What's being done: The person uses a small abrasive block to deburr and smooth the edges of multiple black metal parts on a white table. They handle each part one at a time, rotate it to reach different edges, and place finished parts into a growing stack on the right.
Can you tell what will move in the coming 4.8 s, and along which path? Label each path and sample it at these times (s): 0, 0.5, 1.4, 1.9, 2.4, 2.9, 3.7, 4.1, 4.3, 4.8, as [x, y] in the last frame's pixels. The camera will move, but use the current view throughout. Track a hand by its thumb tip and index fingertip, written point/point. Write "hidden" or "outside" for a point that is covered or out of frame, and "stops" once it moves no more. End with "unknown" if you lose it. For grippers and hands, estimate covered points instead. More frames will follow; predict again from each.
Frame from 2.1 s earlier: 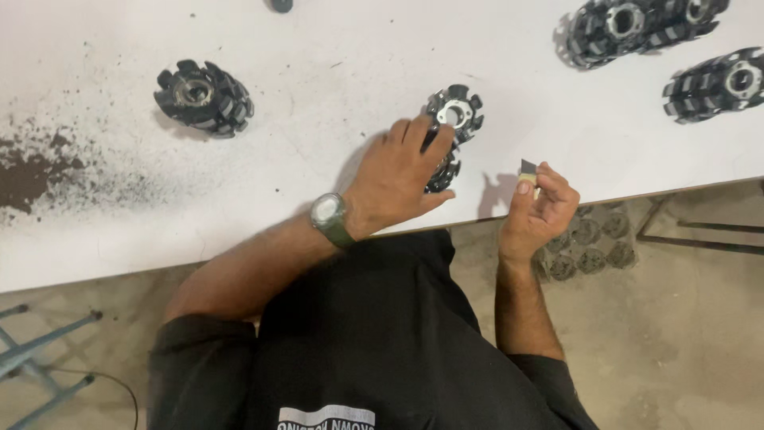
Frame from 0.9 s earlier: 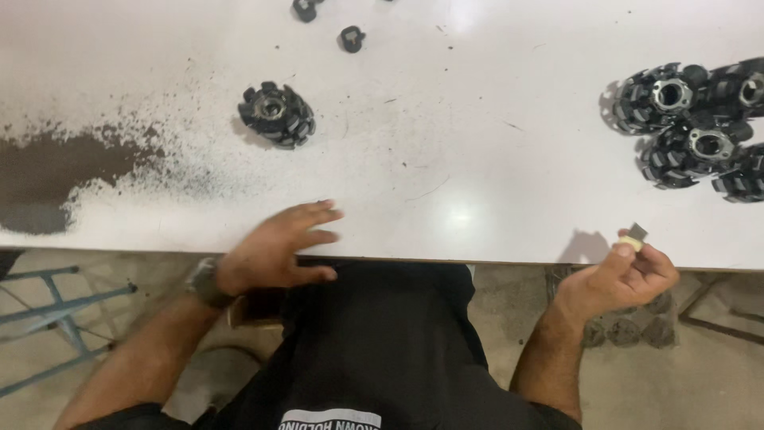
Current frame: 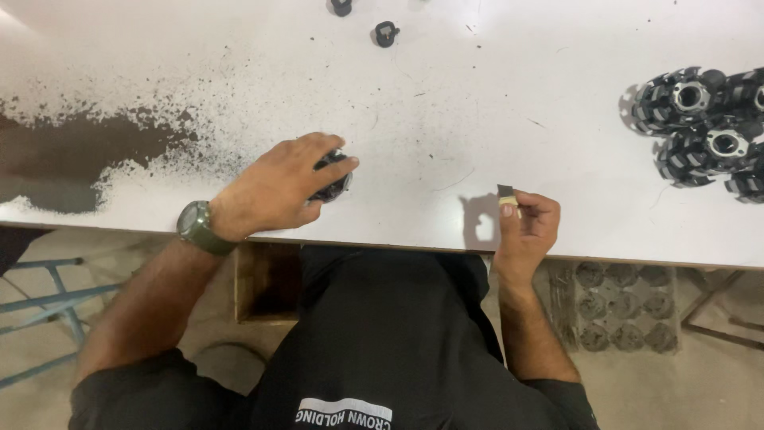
small abrasive tool with yellow tape: [507, 197] [456, 218] [431, 221] [431, 220] [427, 219] [436, 214] [434, 213] [425, 225] stops
black toothed metal ring: [325, 171] [409, 209] [408, 210] [406, 208] [406, 207] [408, 208] [407, 210] [411, 213] stops
black toothed metal ring: [321, 138] [324, 167] stops
left hand: [318, 206]/[355, 157] [426, 232]/[413, 180] [409, 216]/[405, 211] [407, 210]/[402, 207] [407, 209]/[401, 206] [405, 201]/[399, 192] [403, 212]/[405, 201] [402, 206]/[404, 199] [405, 204]/[403, 200] [401, 213]/[404, 199]
right hand: [507, 206]/[522, 197] [458, 228]/[469, 214] [425, 219]/[429, 209] [425, 219]/[429, 209] [424, 218]/[425, 210] [429, 210]/[434, 204] [427, 211]/[431, 202] [420, 223]/[423, 215] stops

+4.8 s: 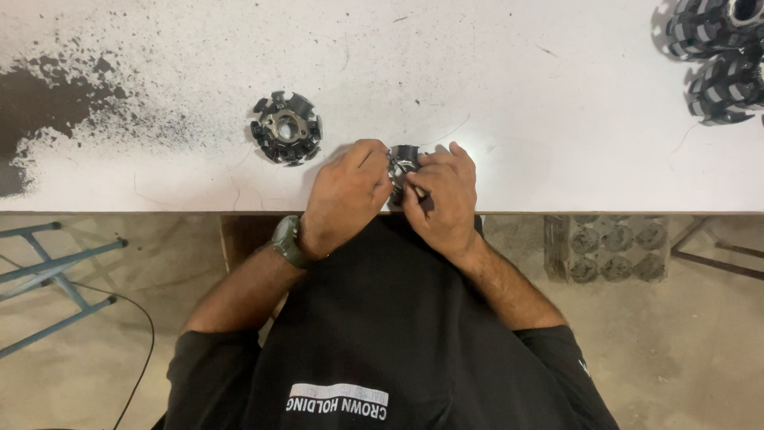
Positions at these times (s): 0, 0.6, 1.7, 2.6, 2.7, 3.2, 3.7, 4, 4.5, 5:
small abrasive tool with yellow tape: [415, 188] [443, 175] [411, 188] [413, 190] [412, 192] [424, 183] [422, 180] [413, 190] stops
black toothed metal ring: [400, 176] [423, 168] [532, 70] stops
black toothed metal ring: [285, 127] [285, 127] [382, 174] [383, 176] [384, 176] [389, 175] [388, 176] [397, 177] stops
left hand: [384, 174]/[387, 158] [352, 165]/[322, 121] [383, 175]/[382, 165] [386, 176]/[381, 169] [386, 173]/[383, 170] [389, 165]/[384, 146] [377, 182]/[383, 170] [382, 167]/[383, 153] [377, 181]/[377, 169] [381, 181]/[381, 171]
right hand: [408, 182]/[410, 178] [432, 168]/[436, 160] [406, 184]/[408, 174] [407, 185]/[407, 179] [408, 185]/[405, 179] [418, 177]/[422, 170] [414, 175]/[418, 167] [405, 187]/[409, 181] [405, 183]/[407, 178] [405, 181]/[402, 174]

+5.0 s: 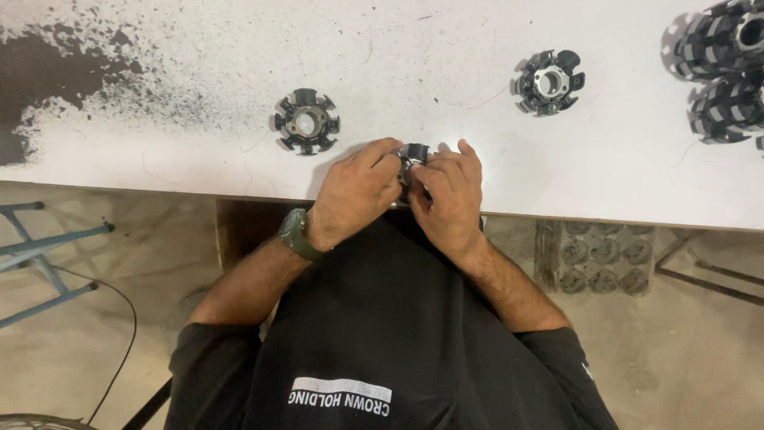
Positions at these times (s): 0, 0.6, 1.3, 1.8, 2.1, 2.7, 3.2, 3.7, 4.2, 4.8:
small abrasive tool with yellow tape: [421, 190] [540, 126] [403, 169] [402, 165] [405, 166] [402, 170] [413, 164] [409, 163] [403, 167] [397, 172]
black toothed metal ring: [409, 173] [529, 133] stops
black toothed metal ring: [306, 122] [370, 155] [374, 151] [375, 151] [375, 151] [378, 153] [376, 152] [375, 154] [383, 158] [385, 160]
left hand: [393, 176]/[394, 167] [379, 188]/[389, 119] [376, 157]/[369, 148] [373, 157]/[372, 150] [379, 153]/[373, 149] [378, 154]/[372, 152] [375, 143]/[370, 130] [366, 156]/[372, 144] [370, 151]/[369, 140] [361, 163]/[362, 155]
right hand: [416, 178]/[416, 170] [535, 133]/[546, 129] [398, 166]/[399, 155] [398, 164]/[399, 152] [400, 164]/[401, 153] [396, 166]/[395, 157] [404, 161]/[409, 150] [402, 161]/[405, 150] [395, 166]/[396, 154] [392, 168]/[391, 158]

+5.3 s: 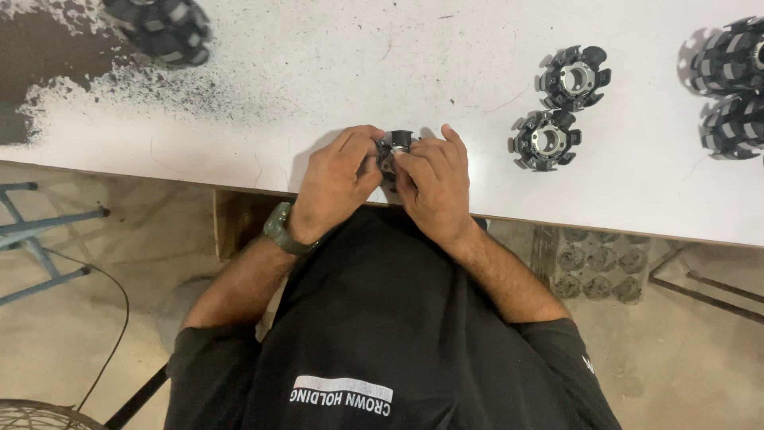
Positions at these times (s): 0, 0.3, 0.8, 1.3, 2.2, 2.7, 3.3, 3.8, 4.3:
small abrasive tool with yellow tape: [403, 168] [485, 149] [582, 192] [635, 224] [641, 195] [497, 156] [495, 168] [495, 170] [440, 177]
black toothed metal ring: [577, 79] [577, 79] [577, 79] [591, 99] [684, 136] [684, 136] [684, 136] [684, 136] hidden
black toothed metal ring: [548, 140] [548, 140] [548, 140] [593, 87] [704, 134] [704, 134] [704, 134] [704, 134] hidden
black toothed metal ring: [398, 160] [400, 161] [506, 129] [600, 74] [725, 131] stops
black toothed metal ring: [146, 10] [146, 10] [146, 10] [146, 10] [146, 10] [271, 33] [290, 65] [386, 156] [410, 166]
black toothed metal ring: [165, 26] [165, 26] [165, 26] [165, 26] [165, 26] [287, 50] [292, 55] [296, 59] [296, 59]
black toothed metal ring: [180, 42] [180, 42] [180, 42] [180, 42] [180, 42] [298, 65] hidden hidden hidden
left hand: [369, 156]/[367, 151] [332, 152]/[321, 114] [509, 176]/[535, 97] [576, 128]/[630, 51] [311, 224]/[312, 169] [247, 21]/outside [318, 116]/outside [396, 183]/[405, 86] [414, 171]/[413, 152]
right hand: [401, 166]/[401, 158] [481, 161]/[497, 153] [573, 202]/[595, 202] [631, 234]/[645, 237] [636, 200]/[652, 200] [499, 166]/[513, 151] [498, 178]/[511, 164] [496, 183]/[510, 168] [437, 181]/[448, 168]

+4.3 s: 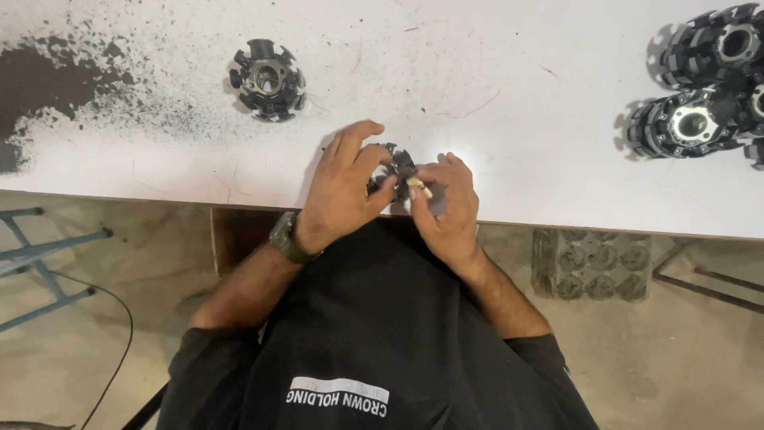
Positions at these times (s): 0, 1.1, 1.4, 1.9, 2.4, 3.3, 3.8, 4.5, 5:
black toothed metal ring: [386, 174] [387, 173] [388, 175] [385, 174] [384, 176] [394, 181] [409, 177] [512, 111] [512, 111]
black toothed metal ring: [266, 79] [266, 79] [266, 79] [266, 79] [266, 79] [266, 79] [266, 79] [382, 174] [384, 175]
left hand: [391, 179]/[387, 161] [390, 176]/[384, 171] [389, 176]/[386, 170] [388, 173]/[378, 157] [378, 164]/[380, 152] [372, 177]/[373, 168] [343, 138]/[310, 104] [391, 203]/[377, 141] [356, 171]/[352, 162]
right hand: [415, 187]/[423, 175] [408, 185]/[413, 176] [407, 185]/[407, 177] [412, 173]/[418, 166] [410, 174]/[414, 167] [401, 187]/[405, 182] [418, 176]/[421, 168] [419, 181]/[427, 172] [413, 175]/[418, 166]

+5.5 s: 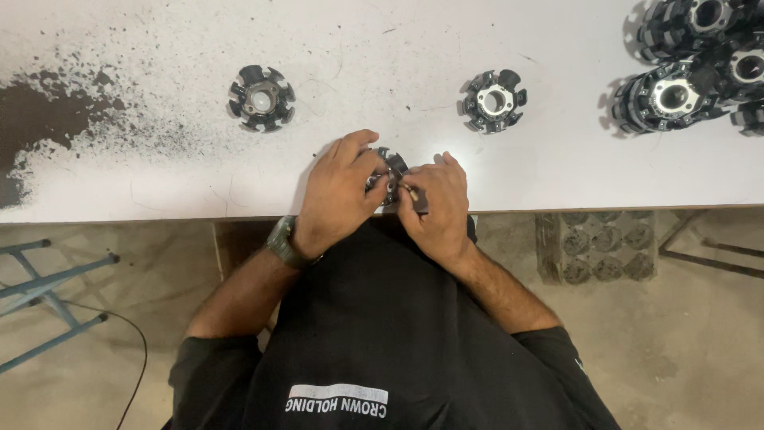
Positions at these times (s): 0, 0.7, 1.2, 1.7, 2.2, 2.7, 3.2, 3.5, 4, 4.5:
black toothed metal ring: [380, 178] [380, 177] [379, 176] [379, 178] [378, 176] [379, 176] [385, 179] [387, 179] [383, 183] [403, 178]
left hand: [383, 180]/[377, 170] [380, 177]/[377, 167] [382, 178]/[376, 174] [380, 179]/[378, 170] [381, 179]/[372, 163] [377, 166]/[377, 154] [374, 169]/[375, 157] [372, 171]/[370, 164] [367, 179]/[367, 171] [317, 130]/[278, 103]
right hand: [404, 190]/[408, 180] [400, 187]/[403, 178] [399, 188]/[400, 177] [400, 186]/[400, 179] [406, 178]/[410, 173] [403, 179]/[408, 172] [398, 184]/[401, 177] [394, 184]/[397, 175] [390, 187]/[393, 182] [411, 180]/[413, 173]

